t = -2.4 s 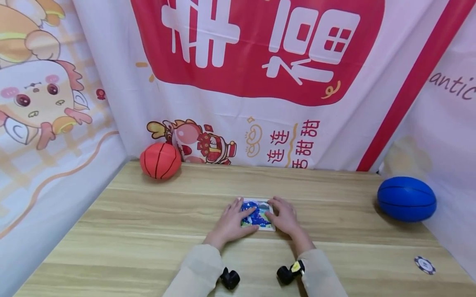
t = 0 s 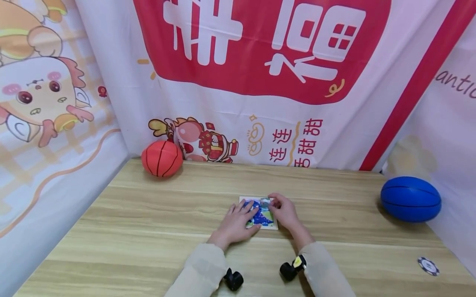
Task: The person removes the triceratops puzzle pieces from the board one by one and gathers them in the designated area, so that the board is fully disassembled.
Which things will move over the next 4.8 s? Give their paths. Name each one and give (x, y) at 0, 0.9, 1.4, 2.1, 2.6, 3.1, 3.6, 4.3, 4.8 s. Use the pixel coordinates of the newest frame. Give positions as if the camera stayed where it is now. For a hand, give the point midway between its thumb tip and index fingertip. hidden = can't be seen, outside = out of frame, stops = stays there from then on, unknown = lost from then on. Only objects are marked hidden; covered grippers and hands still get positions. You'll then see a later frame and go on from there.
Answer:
sky and mountain corner puzzle piece: (266, 201) (295, 197) (319, 198) (326, 201) stops
right hand: (265, 202) (293, 196) (316, 197) (325, 199) (325, 200) (317, 192) (279, 192) (259, 202) (258, 204)

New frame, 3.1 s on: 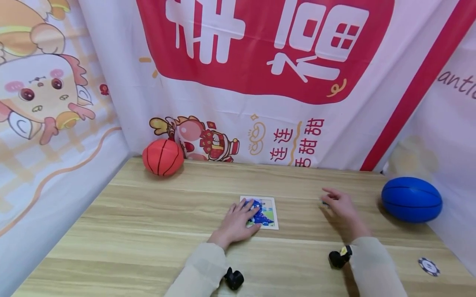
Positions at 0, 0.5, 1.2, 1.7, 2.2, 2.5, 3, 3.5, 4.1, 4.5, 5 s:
blue and white edge puzzle piece: (257, 203) (257, 203) (257, 203) (257, 203) (257, 203) (257, 203) (257, 202) (258, 201) (278, 196) (300, 192) (315, 194)
right hand: (318, 192) (280, 191) (260, 201) (259, 204) (258, 204) (259, 203) (258, 199) (257, 200) (277, 194) (297, 192) (314, 194)

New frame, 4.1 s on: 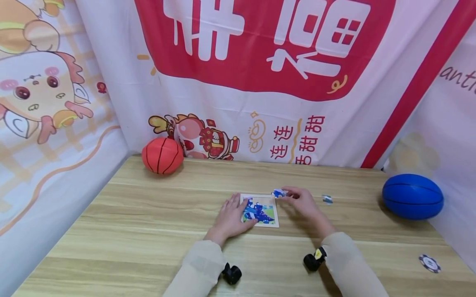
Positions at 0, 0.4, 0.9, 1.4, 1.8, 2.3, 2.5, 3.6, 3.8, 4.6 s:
blue and white edge puzzle piece: (279, 194) (300, 190) (316, 192) (313, 196) stops
right hand: (277, 193) (297, 190) (314, 192) (313, 196) (312, 196) (312, 195) (313, 193) (268, 189) (257, 195) (248, 204)

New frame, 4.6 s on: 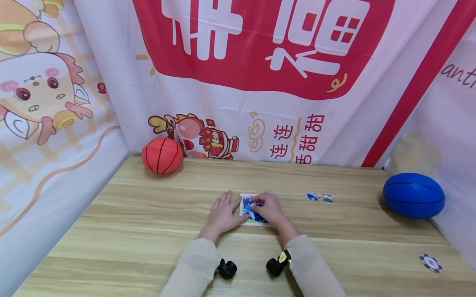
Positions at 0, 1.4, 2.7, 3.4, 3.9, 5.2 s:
blue and lilac corner puzzle piece: (248, 201) (248, 199) (299, 192) (295, 194) stops
right hand: (248, 203) (247, 196) (299, 191) (295, 193) (294, 193) (268, 205)

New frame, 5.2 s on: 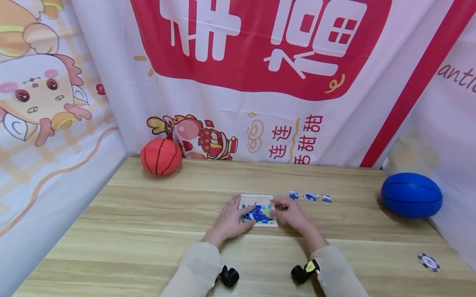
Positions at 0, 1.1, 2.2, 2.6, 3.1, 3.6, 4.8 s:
green and light blue edge puzzle piece: (267, 210) (267, 210) (278, 199) (308, 197) (332, 205) (331, 212) (331, 213)
right hand: (267, 206) (266, 207) (278, 199) (307, 197) (332, 204) (330, 210) (333, 206)

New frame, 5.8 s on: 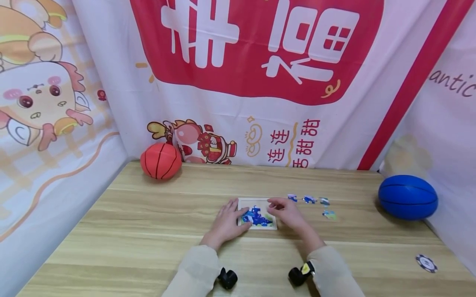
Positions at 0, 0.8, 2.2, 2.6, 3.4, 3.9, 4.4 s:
dark blue dinosaur-body puzzle piece: (255, 214) (255, 214) (260, 206) (277, 202) (316, 205) (314, 211) (313, 211)
right hand: (264, 205) (255, 211) (260, 206) (276, 201) (315, 204) (313, 209) (312, 209)

